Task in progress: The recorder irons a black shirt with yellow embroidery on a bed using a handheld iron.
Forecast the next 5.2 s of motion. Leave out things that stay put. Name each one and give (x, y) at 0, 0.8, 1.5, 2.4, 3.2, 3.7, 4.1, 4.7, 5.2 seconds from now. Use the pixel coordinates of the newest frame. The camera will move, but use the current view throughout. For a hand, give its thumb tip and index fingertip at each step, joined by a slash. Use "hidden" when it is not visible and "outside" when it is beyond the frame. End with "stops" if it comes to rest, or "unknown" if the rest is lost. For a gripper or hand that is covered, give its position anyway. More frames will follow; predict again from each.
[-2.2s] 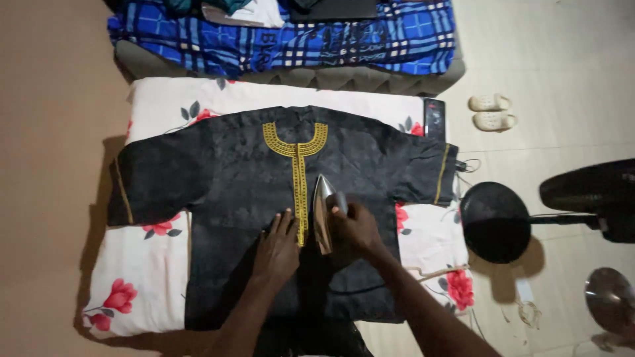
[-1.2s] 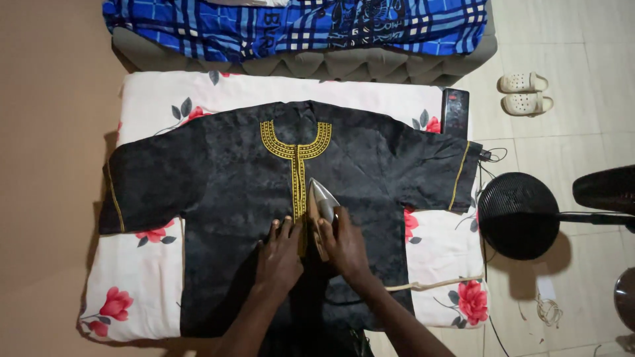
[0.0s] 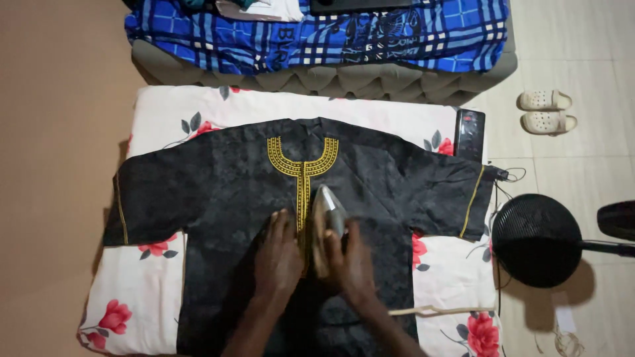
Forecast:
silver clothes iron: (328, 228) (295, 190) (297, 192) (321, 144) (307, 124) (304, 120) (306, 121) (303, 124) (317, 158)
left hand: (296, 244)/(291, 222) (260, 274)/(264, 260) (261, 235)/(259, 212) (231, 126)/(229, 104) (262, 158)/(260, 135) (267, 172)/(266, 141) (268, 176)/(265, 140) (276, 179)/(262, 137) (274, 179)/(265, 139)
right hand: (331, 231)/(343, 224) (294, 182)/(309, 178) (295, 191)/(308, 189) (318, 140)/(325, 130) (312, 134)/(308, 119) (301, 127)/(307, 111) (310, 126)/(310, 108) (303, 134)/(306, 121) (320, 158)/(321, 144)

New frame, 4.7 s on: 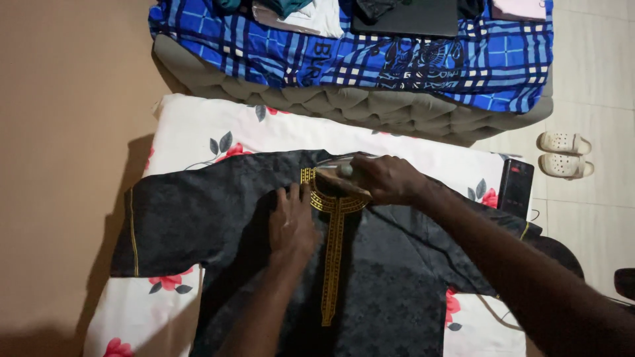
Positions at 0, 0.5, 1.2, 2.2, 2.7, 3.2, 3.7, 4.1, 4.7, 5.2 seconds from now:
silver clothes iron: (352, 178) (365, 220) (370, 231) (386, 245) (397, 214) (391, 205) (385, 181) (393, 243) (416, 195) (412, 248)
left hand: (314, 234)/(304, 186) (311, 232)/(306, 188) (314, 232)/(306, 186) (349, 256)/(348, 223) (354, 256)/(364, 222) (352, 236)/(361, 213) (347, 240)/(351, 218) (366, 243)/(369, 219) (366, 248)/(370, 222) (385, 214)/(405, 180)
right hand: (351, 190)/(355, 174) (369, 221)/(370, 203) (369, 232)/(383, 228) (382, 247)/(394, 243) (400, 212)/(406, 211) (395, 200)/(402, 197) (383, 176)/(394, 174) (392, 245)/(404, 246) (418, 189)/(429, 190) (417, 243)/(424, 252)

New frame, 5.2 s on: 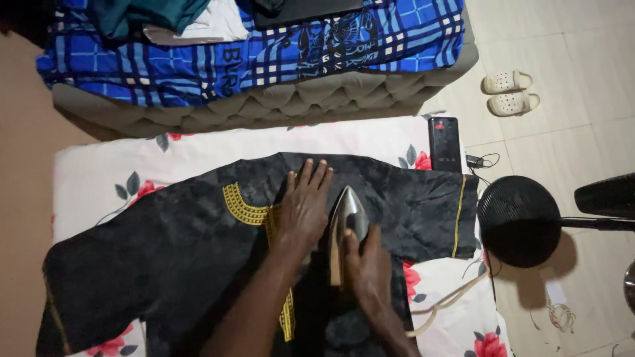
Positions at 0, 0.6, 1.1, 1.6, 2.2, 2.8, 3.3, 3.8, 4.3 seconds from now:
silver clothes iron: (349, 234) (352, 220) (354, 183) (345, 190) (336, 185) (364, 285) (365, 266) (385, 280) (382, 268)
left hand: (318, 207)/(328, 167) (343, 176)/(357, 156) (305, 222)/(310, 193) (297, 210)/(303, 188) (293, 232)/(301, 206) (309, 254)/(314, 227) (324, 299)/(326, 260) (321, 289)/(327, 257) (331, 338)/(328, 301)
right hand: (350, 229)/(364, 234) (349, 214)/(361, 220) (355, 173)/(369, 179) (345, 179)/(360, 184) (336, 176)/(350, 178) (393, 264)/(371, 274) (369, 261)/(376, 265) (391, 276)/(396, 275) (386, 257)/(390, 261)

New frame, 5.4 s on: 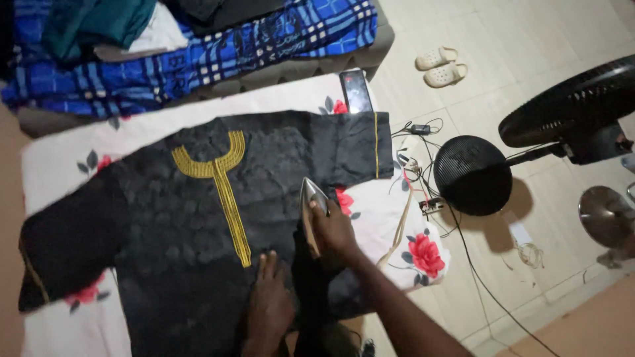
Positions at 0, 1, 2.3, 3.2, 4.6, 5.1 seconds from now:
silver clothes iron: (316, 215) (337, 240) (334, 268) (278, 196) (267, 258) (285, 282)
left hand: (284, 292)/(283, 265) (302, 304)/(295, 281) (293, 297)/(286, 275) (270, 306)/(264, 282) (256, 329)/(252, 304) (263, 339)/(259, 306)
right hand: (314, 202)/(322, 205) (336, 230)/(353, 230) (331, 259)/(337, 264) (275, 181)/(283, 188) (265, 261)/(276, 252) (281, 284)/(285, 270)

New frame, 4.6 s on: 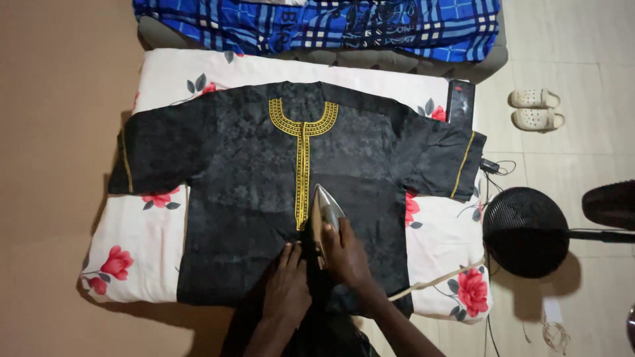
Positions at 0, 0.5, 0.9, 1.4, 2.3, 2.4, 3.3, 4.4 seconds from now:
silver clothes iron: (328, 224) (343, 251) (362, 288) (309, 251) (283, 265) (282, 266) (322, 255) (241, 247)
left hand: (299, 283)/(301, 260) (303, 294)/(307, 264) (304, 306)/(302, 270) (288, 320)/(278, 278) (227, 283)/(225, 256) (226, 280)/(223, 255) (237, 288)/(232, 259) (217, 287)/(209, 261)
right hand: (329, 226)/(336, 221) (343, 251)/(343, 240) (366, 296)/(365, 281) (305, 249)/(307, 232) (281, 263)/(290, 248) (278, 268)/(285, 252) (323, 255)/(327, 242) (234, 247)/(244, 232)

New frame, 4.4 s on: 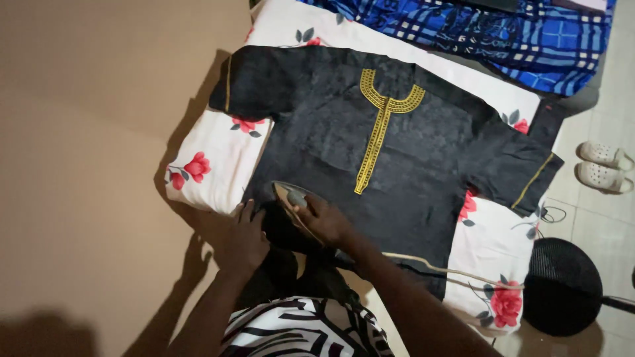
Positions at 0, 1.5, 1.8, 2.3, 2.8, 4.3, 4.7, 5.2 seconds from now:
silver clothes iron: (299, 208) (280, 151) (271, 155) (267, 160) (268, 150) (262, 170) (267, 205) (301, 197)
left hand: (262, 236)/(261, 211) (241, 209)/(236, 198) (236, 203)/(238, 192) (231, 198)/(232, 174) (225, 188)/(230, 156) (233, 192)/(240, 168) (240, 203)/(231, 182) (235, 209)/(231, 180)
right hand: (295, 206)/(302, 197) (276, 142)/(286, 150) (266, 148)/(273, 156) (261, 158)/(266, 168) (263, 144)/(271, 155) (254, 165)/(265, 174) (261, 214)/(278, 210) (296, 197)/(307, 193)

